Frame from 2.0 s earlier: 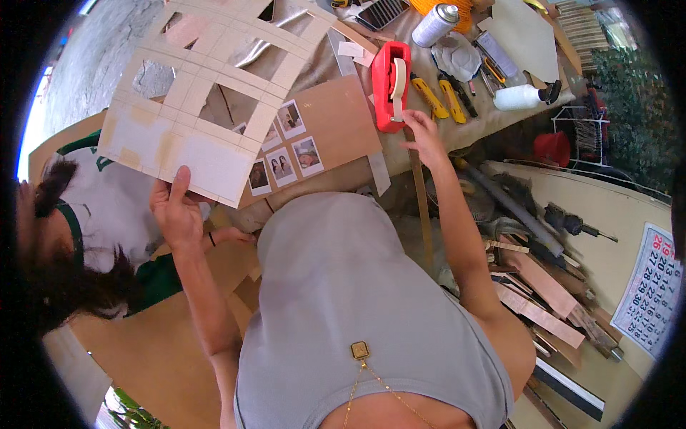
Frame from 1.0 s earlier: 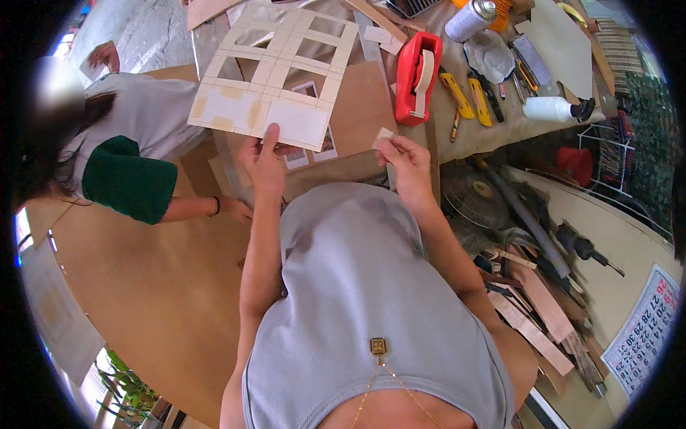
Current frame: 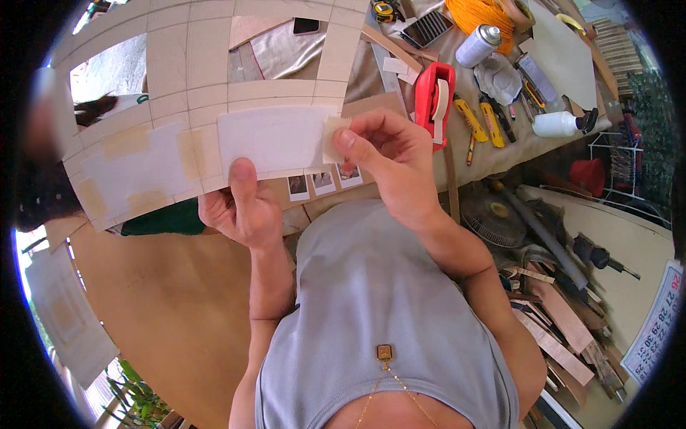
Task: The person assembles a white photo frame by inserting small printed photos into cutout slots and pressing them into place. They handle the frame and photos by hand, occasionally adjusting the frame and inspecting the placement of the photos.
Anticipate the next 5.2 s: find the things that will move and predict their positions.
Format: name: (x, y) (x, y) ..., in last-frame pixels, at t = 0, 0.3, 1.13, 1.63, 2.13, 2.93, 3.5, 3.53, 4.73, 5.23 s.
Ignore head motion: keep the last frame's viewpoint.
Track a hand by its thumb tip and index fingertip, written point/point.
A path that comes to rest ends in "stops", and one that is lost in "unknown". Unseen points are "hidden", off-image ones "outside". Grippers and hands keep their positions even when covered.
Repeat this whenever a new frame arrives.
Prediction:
white photo frame with cutout windows: (198, 62) (188, 68) (189, 67) (173, 85) (172, 89) (171, 94) (144, 120) (143, 121) (156, 103) (166, 105)
small printed portrait photo: (277, 139) (274, 146) (250, 144) (251, 150) (253, 153) (255, 158) (231, 165) (230, 167) (249, 163) (259, 165)
strip of masking tape: (334, 139) (329, 147) (306, 155) (308, 164) (315, 166) (321, 162) (300, 159) (299, 161) (315, 167) (326, 184)
left hand: (237, 159)/(214, 135) (232, 170)/(208, 143) (203, 170)/(187, 143) (206, 176)/(179, 147) unknown
right hand: (342, 138)/(341, 134) (334, 147)/(338, 140) (327, 176)/(353, 107) (326, 163)/(334, 134) (327, 153)/(343, 99) (333, 150)/(368, 56) (324, 154)/(331, 143) (324, 156)/(330, 146) (322, 158)/(349, 154) (332, 147)/(379, 149)

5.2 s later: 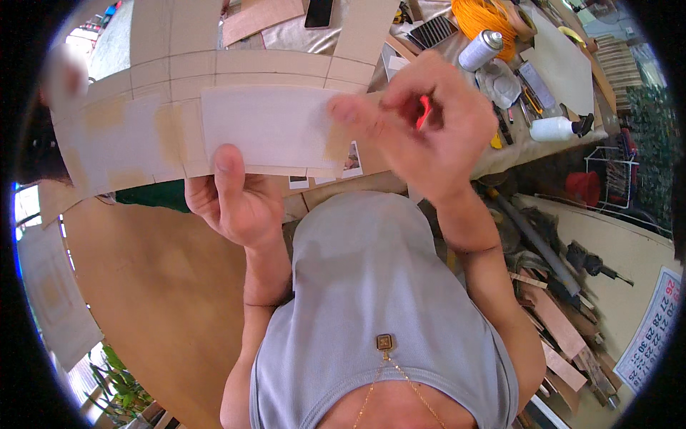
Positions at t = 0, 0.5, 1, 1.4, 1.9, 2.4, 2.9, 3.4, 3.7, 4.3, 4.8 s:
white photo frame with cutout windows: (193, 59) (276, 30) (356, 30) (377, 35) (413, 61) (373, 23) (387, 20) (355, 31) (336, 34) (308, 32) (293, 29)
small printed portrait photo: (272, 127) (295, 100) (301, 86) (318, 103) (351, 154) (347, 188) (341, 193) (322, 172) (313, 170) (308, 159) (298, 177)
strip of masking tape: (339, 139) (350, 134) (352, 138) (347, 151) (363, 205) (351, 222) (343, 225) (339, 210) (333, 201) (328, 186) (333, 181)
strip of masking tape: hidden hidden (446, 121) (441, 149) (422, 146) (311, 137) (302, 121) (295, 107) (290, 104) (271, 99) (268, 93)
left hand: (219, 157)/(195, 118) (230, 107)/(221, 81) (258, 79)/(261, 52) (274, 84)/(281, 59) (326, 130)/(332, 108) (331, 153)/(336, 134) (320, 166)/(323, 142) (294, 144)/(299, 109) (295, 143)/(296, 108) (284, 140)/(281, 115) (282, 137)/(273, 109)
right hand: (347, 106)/(390, 111) (435, 130)/(440, 130) (445, 129)/(441, 127) (443, 151)/(445, 150) (460, 137)/(433, 113) (352, 136)/(255, 109) (334, 140)/(228, 115) (360, 111)/(330, 102) (339, 119)/(314, 110) (323, 122)/(296, 108) (314, 125)/(276, 106)

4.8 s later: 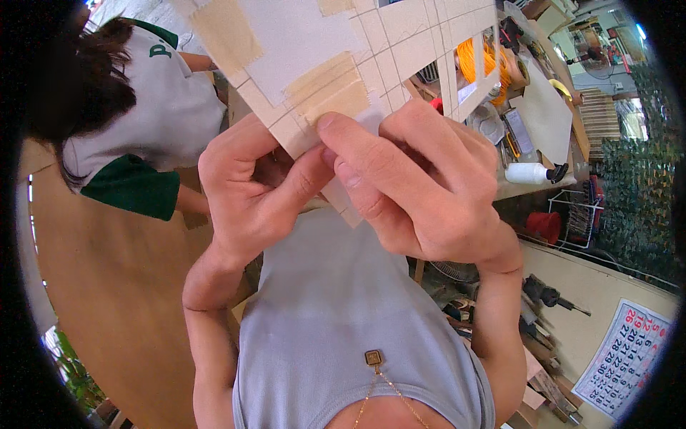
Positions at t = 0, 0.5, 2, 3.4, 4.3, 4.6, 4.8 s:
white photo frame with cutout windows: (375, 48) (365, 40) (343, 37) (308, 58) (362, 59) (345, 64) (343, 63)
small printed portrait photo: (341, 193) (355, 158) (350, 168) (306, 125) (352, 133) (349, 146) (355, 147)
strip of masking tape: (375, 203) (376, 198) hidden (338, 148) (369, 162) hidden hidden
strip of masking tape: (338, 103) (332, 112) (332, 120) (263, 102) (324, 102) (325, 113) (330, 121)
strip of masking tape: hidden hidden hidden (424, 160) (393, 132) (384, 126) (378, 120)
left hand: (333, 150)/(328, 119) (331, 147)/(326, 122) (327, 152)/(320, 127) (263, 119)/(264, 101) (324, 128)/(318, 108) (325, 142)/(313, 118) (326, 149)/(317, 125)
right hand: (371, 147)/(350, 120) (379, 135)/(364, 96) (379, 147)/(358, 120) (422, 171)/(416, 173) (405, 139)/(429, 95) (389, 131)/(437, 50) (383, 127)/(431, 57)

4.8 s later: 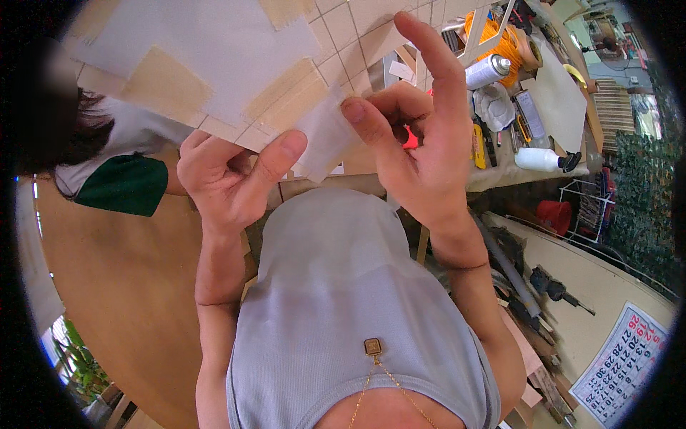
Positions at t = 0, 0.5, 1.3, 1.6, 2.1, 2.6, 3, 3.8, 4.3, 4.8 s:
white photo frame with cutout windows: (305, 38) (289, 36) (259, 42) (254, 42) (240, 31) (243, 14) (257, 15) (302, 34) (293, 41) (271, 46)
small printed portrait photo: (324, 131) (312, 136) (308, 124) (307, 124) (302, 125) (268, 103) (267, 99) (315, 102) (312, 101) (301, 100)
strip of masking tape: hidden hidden hidden hidden hidden (318, 119) (304, 117) (346, 127) hidden hidden
strip of masking tape: (294, 103) (271, 104) (271, 117) (272, 118) (263, 114) (215, 82) (214, 78) (270, 72) (285, 80) (272, 86)
strip of masking tape: (345, 99) (339, 109) (328, 92) (323, 90) (316, 80) (284, 73) (271, 69) (332, 75) (335, 88) (322, 91)
strip of masking tape: hidden hidden hidden hidden hidden hidden (425, 134) (427, 156) (293, 142) (283, 135)
left hand: (292, 135)/(279, 109) (274, 140)/(260, 119) (282, 140)/(261, 118) (282, 141)/(260, 117) (275, 135)/(258, 116) (218, 111)/(207, 84) (218, 101)/(218, 81) (273, 95)/(280, 78) (285, 110)/(284, 97) (273, 115)/(270, 101)
right hand: (353, 106)/(407, 20) (365, 123)/(379, 99) (356, 117)/(346, 101) (349, 115)/(336, 96) (333, 124)/(328, 93) (394, 120)/(390, 99) (426, 141)/(424, 142) (422, 163)/(421, 162) (301, 144)/(311, 150) (284, 141)/(300, 150)

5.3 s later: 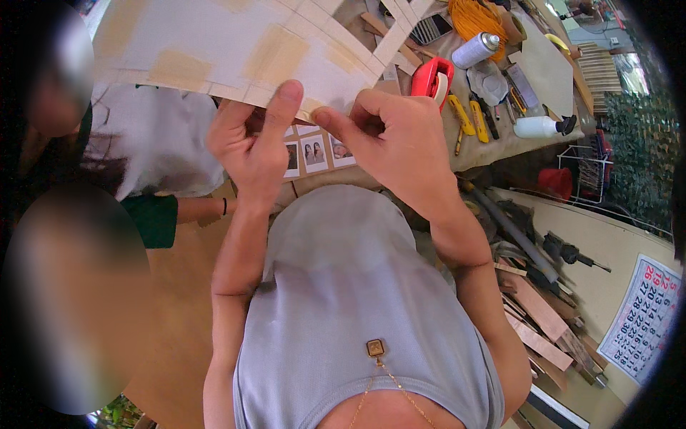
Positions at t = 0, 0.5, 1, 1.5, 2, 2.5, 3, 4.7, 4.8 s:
white photo frame with cutout windows: (273, 21) (272, 18) (280, 21) (282, 25) (266, 74) (395, 99) (389, 82) (516, 94) (515, 94)
small printed portrait photo: (327, 80) (320, 68) (320, 74) (317, 91) (349, 142) (373, 181) (440, 143) (563, 136) (562, 138)
left hand: (289, 83)/(282, 71) (288, 76)/(286, 69) (292, 81)/(289, 65) (281, 98)/(273, 80) (286, 122)/(287, 99) (299, 141)/(294, 122) (303, 160)/(277, 116) (417, 123)/(415, 95) (415, 123)/(412, 94)
right hand: (328, 117)/(357, 131) (326, 114)/(345, 114) (325, 111)/(352, 119) (320, 128)/(353, 131) (426, 115)/(409, 96) (496, 119)/(443, 82) (443, 33)/(401, 39) (605, 107)/(574, 62) (602, 108)/(573, 64)

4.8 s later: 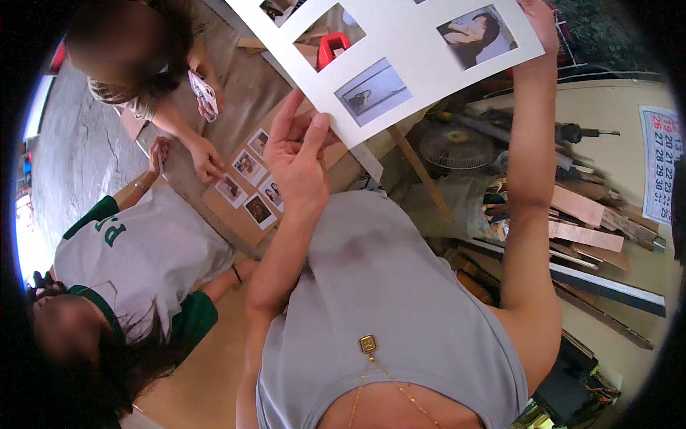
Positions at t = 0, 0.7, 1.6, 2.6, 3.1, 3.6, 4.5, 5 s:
white photo frame with cutout windows: (388, 27) (414, 34) (386, 32) (354, 45) (292, 119) (278, 141) stops
small printed portrait photo: (477, 38) (497, 64) (485, 65) (449, 72) (345, 140) (324, 150) stops
left hand: (322, 118)/(304, 91) (321, 145)/(289, 106) (304, 153)/(298, 128) (309, 163)/(305, 142) (281, 195)/(277, 187) (295, 240)/(281, 226) (283, 244)/(289, 248) (292, 222)/(272, 202)
right hand: outside (537, 3)/outside outside (468, 0)/outside (341, 88)/(332, 80) (341, 156)/(333, 139) (373, 188)/(377, 198) (385, 149)/(350, 132)

